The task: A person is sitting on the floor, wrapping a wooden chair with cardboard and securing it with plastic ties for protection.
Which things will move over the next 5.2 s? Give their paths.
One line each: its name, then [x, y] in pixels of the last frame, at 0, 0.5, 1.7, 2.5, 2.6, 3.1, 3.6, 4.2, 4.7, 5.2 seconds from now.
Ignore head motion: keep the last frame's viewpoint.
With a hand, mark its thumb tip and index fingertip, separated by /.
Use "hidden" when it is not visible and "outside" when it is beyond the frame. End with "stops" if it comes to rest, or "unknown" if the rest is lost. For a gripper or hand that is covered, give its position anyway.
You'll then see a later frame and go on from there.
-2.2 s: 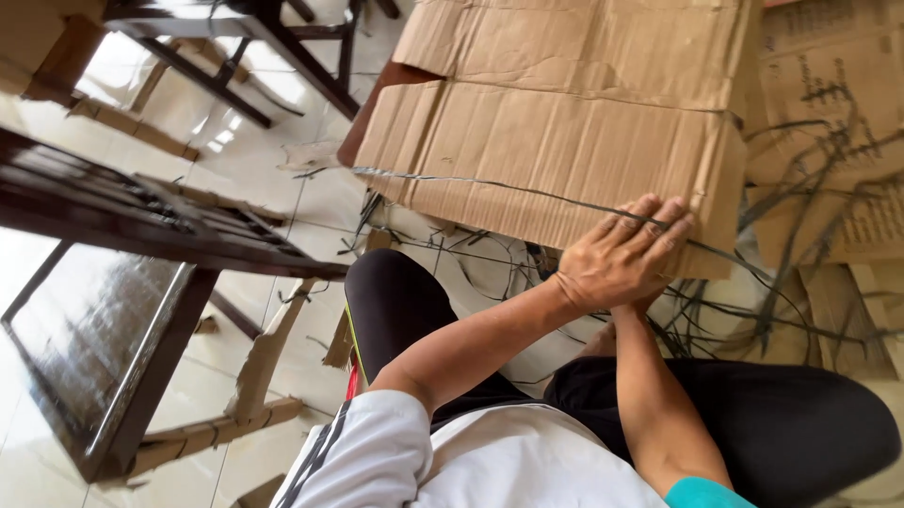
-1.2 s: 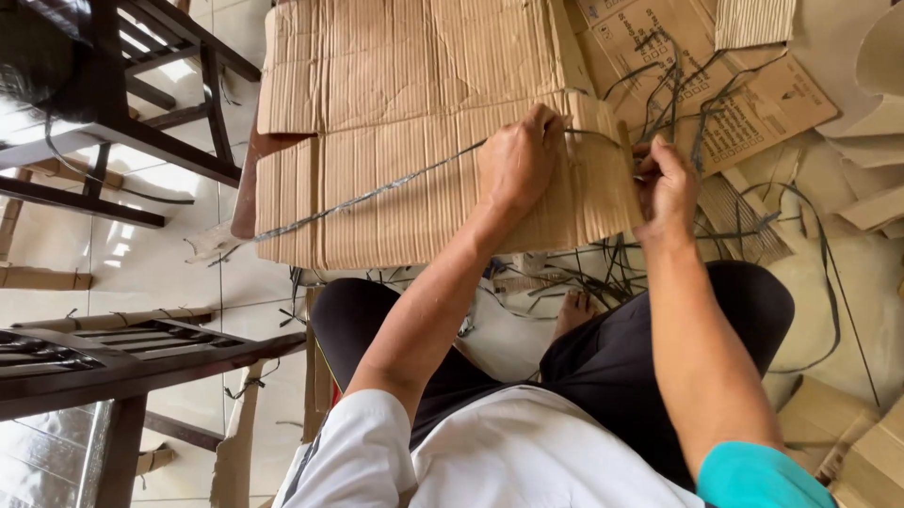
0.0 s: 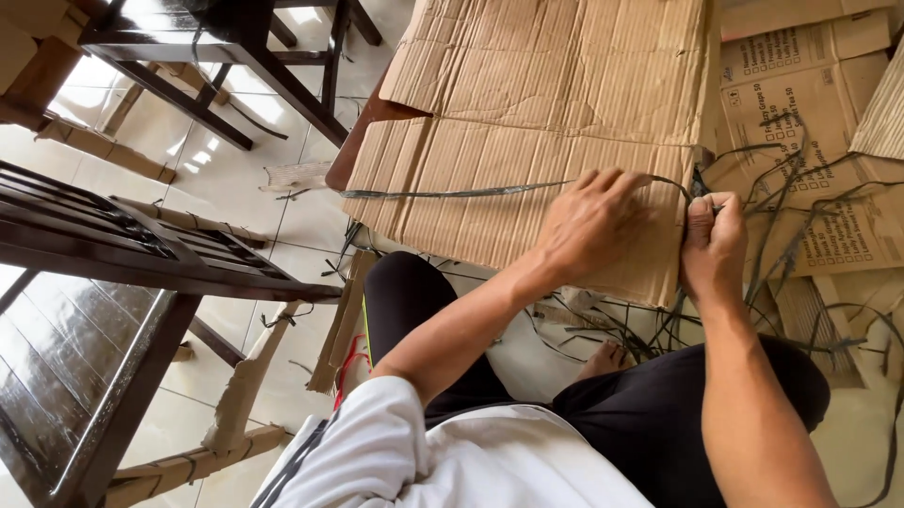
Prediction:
large creased cardboard sheet: [537, 134] [536, 138] [520, 139] [519, 134] [518, 136] [504, 137] [514, 123] stops
dark plastic tie strap: [516, 188] [525, 199] [497, 174] [504, 168] [503, 171] [505, 170] [512, 173] [513, 180] [511, 172] [513, 171]
left hand: [652, 217]/[645, 180] [456, 237]/[433, 234] [343, 195]/[307, 187] [482, 261]/[510, 233] [475, 260]/[504, 232] [610, 320]/[635, 249] [681, 304]/[700, 231] [681, 290]/[681, 248] [683, 205]/[669, 220] [711, 211]/[688, 204]
right hand: [701, 201]/[700, 214] [700, 205]/[700, 216] [677, 192]/[686, 207] [690, 189]/[700, 201] [695, 194]/[704, 203] [713, 195]/[710, 210] [746, 195]/[738, 211] [758, 200]/[746, 221] [748, 188]/[743, 205] [737, 177]/[737, 191]

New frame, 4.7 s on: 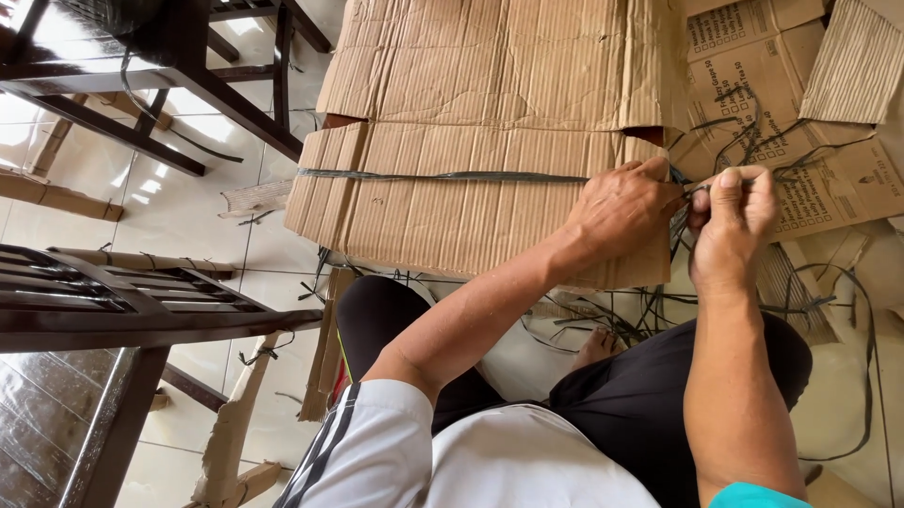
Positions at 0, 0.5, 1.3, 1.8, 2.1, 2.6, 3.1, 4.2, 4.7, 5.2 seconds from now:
dark plastic tie strap: [487, 176] [490, 175] [488, 176] [542, 184] [499, 182] [495, 185] [471, 187] [494, 186] [487, 180] [490, 179]
left hand: [664, 192]/[652, 208] [693, 196]/[668, 190] [680, 191]/[665, 203] [516, 204]/[530, 149] [344, 162]/[308, 151] [307, 174]/[303, 191] [294, 173]/[293, 191] [347, 159]/[308, 153] [644, 246]/[672, 207] [662, 245]/[665, 231]
right hand: [727, 170]/[725, 187] [717, 160]/[719, 175] [730, 168]/[708, 184] [749, 164]/[724, 185] [740, 164]/[714, 188] [734, 160]/[710, 186] [697, 158]/[681, 186] [745, 165]/[722, 183] [757, 172]/[725, 190] [751, 159]/[724, 180]

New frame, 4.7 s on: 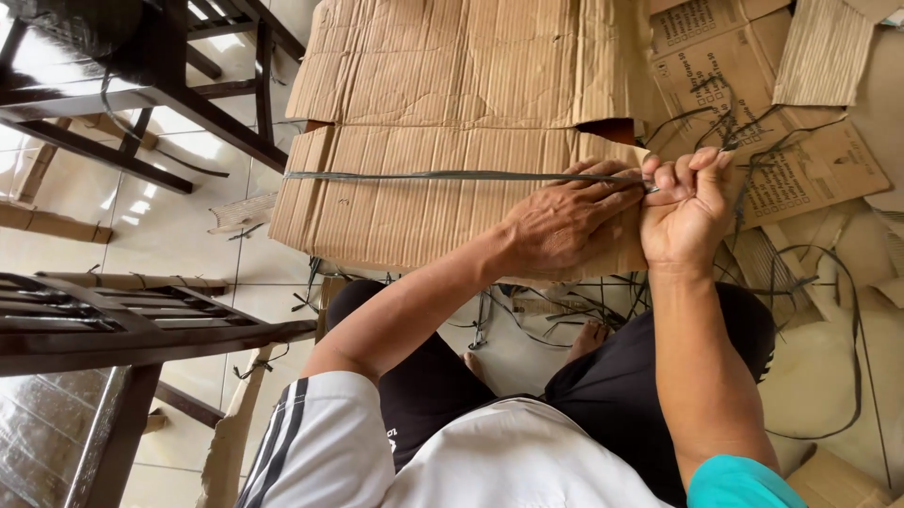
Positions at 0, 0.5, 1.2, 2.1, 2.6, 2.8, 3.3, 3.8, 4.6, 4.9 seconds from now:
left hand: [620, 230]/[646, 191] [638, 228]/[642, 215] [651, 220]/[664, 186] [627, 182]/[638, 172] [635, 174]/[642, 172] [626, 162]/[631, 172] [656, 196]/[644, 191] [657, 177]/[629, 190] [638, 151]/[624, 162] [634, 160]/[633, 158]
right hand: [723, 151]/[694, 170] [716, 139]/[693, 161] [705, 138]/[701, 161] [689, 149]/[702, 165] [735, 168]/[706, 163] [750, 182]/[718, 177] [654, 141]/[641, 155] [646, 199]/[661, 161] [649, 189]/[641, 190] [649, 189]/[654, 199]

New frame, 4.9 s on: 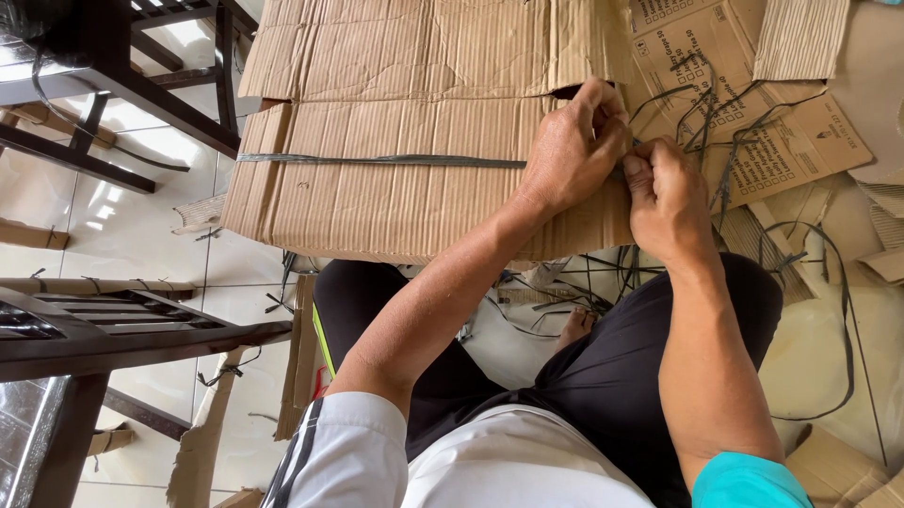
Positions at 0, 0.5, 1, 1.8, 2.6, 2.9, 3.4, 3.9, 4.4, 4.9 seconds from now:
left hand: [616, 122]/[616, 121] [615, 167]/[614, 166] [609, 135]/[606, 152] [622, 125]/[611, 140] [659, 144]/[645, 145] [647, 153]/[650, 148] [651, 150]/[647, 150] [640, 151]/[630, 142] [635, 142]/[628, 115] [627, 165]/[641, 107]
right hand: [634, 157]/[639, 169] [639, 135]/[629, 166] [632, 170]/[631, 191] [649, 125]/[636, 162] [706, 136]/[682, 167] [711, 136]/[689, 168] [651, 144]/[639, 146] [659, 162]/[655, 172] [633, 153]/[644, 148] [641, 153]/[640, 145]

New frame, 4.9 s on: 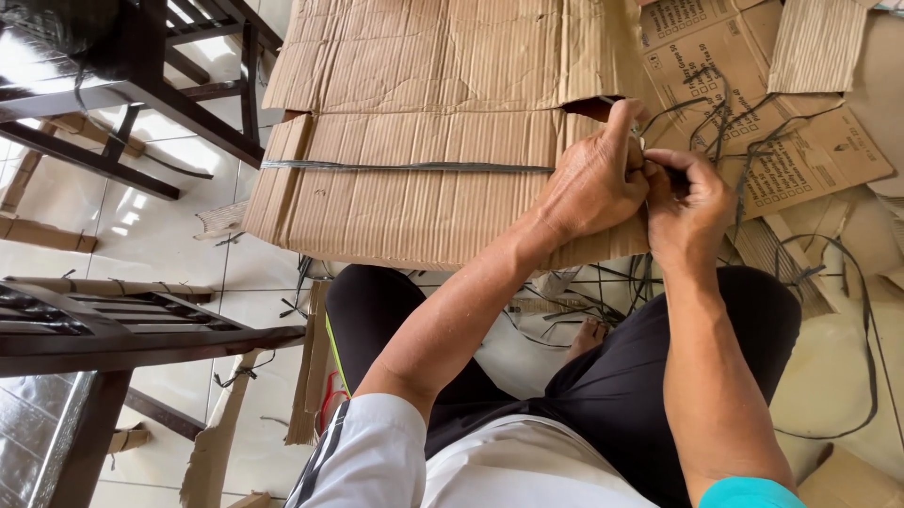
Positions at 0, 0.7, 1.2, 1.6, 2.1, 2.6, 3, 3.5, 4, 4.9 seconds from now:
left hand: [634, 177]/[648, 120] [626, 177]/[638, 136] [617, 175]/[633, 161] [640, 185]/[630, 167] [635, 182]/[631, 170] [613, 192]/[613, 175] [634, 186]/[625, 165] [594, 214]/[591, 148] [496, 286]/[502, 179] [455, 274]/[451, 192]
right hand: [649, 165]/[647, 157] [650, 166]/[644, 164] [640, 163]/[627, 168] [640, 161]/[630, 166] [644, 159]/[637, 171] [641, 166]/[634, 187] [703, 152]/[679, 178] [679, 148]/[670, 164] [654, 169]/[602, 155] [656, 180]/[630, 147]

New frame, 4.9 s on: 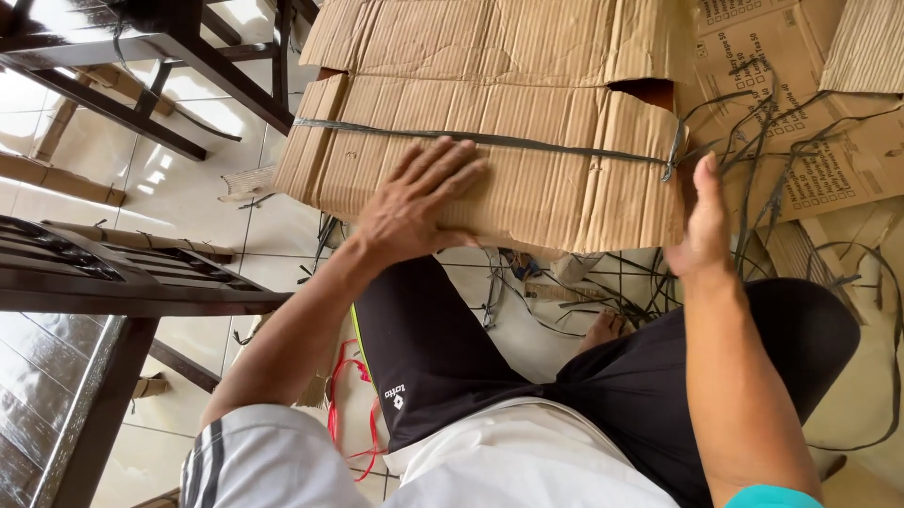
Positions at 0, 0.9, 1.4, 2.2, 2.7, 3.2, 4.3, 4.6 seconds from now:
large creased cardboard sheet: [487, 96] [493, 97] [494, 91] [492, 78] [494, 80] [500, 84] [536, 129] [541, 129]
left hand: [479, 247]/[483, 163] [457, 208]/[448, 150] [457, 205]/[446, 155] [460, 199]/[446, 153] [418, 147]/[405, 104] [435, 27]/outside outside/[370, 54] outside/[370, 52]
right hand: [699, 163]/[673, 129] [500, 212]/[510, 164] [552, 226]/[569, 168] [607, 229]/[612, 182] [618, 222]/[624, 181] [556, 45]/outside outside/[660, 5] outside

